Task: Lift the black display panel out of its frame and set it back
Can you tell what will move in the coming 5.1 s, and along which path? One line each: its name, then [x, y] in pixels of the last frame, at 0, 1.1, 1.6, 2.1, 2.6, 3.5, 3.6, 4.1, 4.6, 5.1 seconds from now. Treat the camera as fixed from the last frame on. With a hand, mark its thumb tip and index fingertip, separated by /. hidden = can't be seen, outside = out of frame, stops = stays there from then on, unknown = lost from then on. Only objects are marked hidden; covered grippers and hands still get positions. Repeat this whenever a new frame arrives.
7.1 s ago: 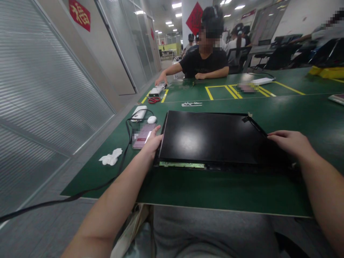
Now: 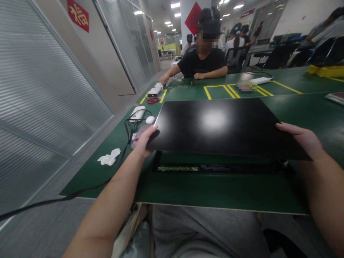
black display panel: [217, 126] [202, 129] [207, 132] [208, 133] [208, 134] [210, 136] stops
left hand: [159, 127]/[162, 125] [156, 128]/[159, 122] [164, 133]/[165, 127] [166, 134]/[166, 131] [166, 134]/[167, 131] [169, 138]/[168, 128] stops
right hand: [277, 126]/[266, 123] [276, 124]/[263, 121] [274, 124]/[266, 125] [275, 125]/[267, 127] [273, 126]/[267, 129] [267, 130]/[263, 131] [267, 130]/[263, 132] [267, 132]/[263, 132] stops

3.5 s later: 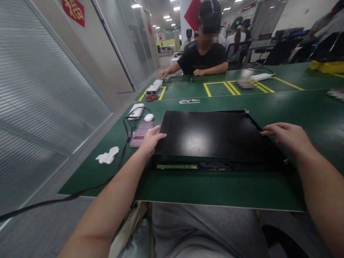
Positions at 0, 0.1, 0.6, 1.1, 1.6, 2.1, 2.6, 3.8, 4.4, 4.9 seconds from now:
left hand: [168, 136]/[167, 126] [168, 136]/[168, 126] [169, 137]/[168, 126] [169, 137]/[168, 127] [169, 137]/[169, 128] [169, 137]/[169, 127] [169, 134]/[167, 127] [168, 140]/[167, 134] [167, 140]/[165, 134] [168, 140]/[165, 127]

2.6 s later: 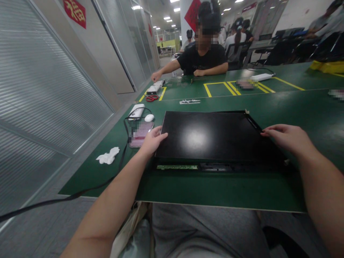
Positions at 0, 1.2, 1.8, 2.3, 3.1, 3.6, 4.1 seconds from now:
left hand: [169, 134]/[167, 127] [168, 140]/[167, 135] [167, 140]/[165, 134] [169, 140]/[165, 128] [172, 142]/[170, 131] [173, 143]/[173, 134] [174, 143]/[173, 133]

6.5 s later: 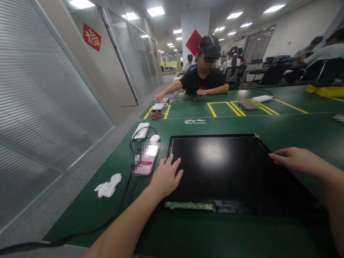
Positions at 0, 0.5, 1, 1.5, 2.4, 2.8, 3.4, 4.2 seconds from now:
black display panel: [219, 166] [219, 166] [220, 165] [221, 165] [220, 163] [220, 162] [220, 163] [221, 159]
left hand: [181, 170]/[180, 159] [169, 164]/[173, 154] [170, 164]/[173, 154] [169, 162]/[169, 148] [170, 159]/[167, 151] [175, 158]/[169, 149] [174, 159]/[176, 153] [180, 163]/[177, 146]
right hand: [270, 156]/[272, 157] [277, 155]/[274, 155] [280, 154]/[277, 155] stops

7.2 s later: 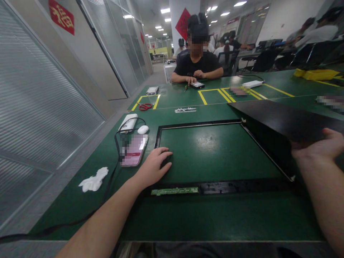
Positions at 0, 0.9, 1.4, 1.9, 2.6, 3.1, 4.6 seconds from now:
black display panel: [290, 120] [278, 119] [272, 118] [244, 128] [205, 143] [201, 147] [206, 150]
left hand: [171, 163]/[174, 155] [170, 163]/[173, 155] [169, 162]/[171, 154] [154, 142]/[157, 138] [152, 143]/[152, 136] [153, 144]/[152, 135] [162, 149]/[161, 141]

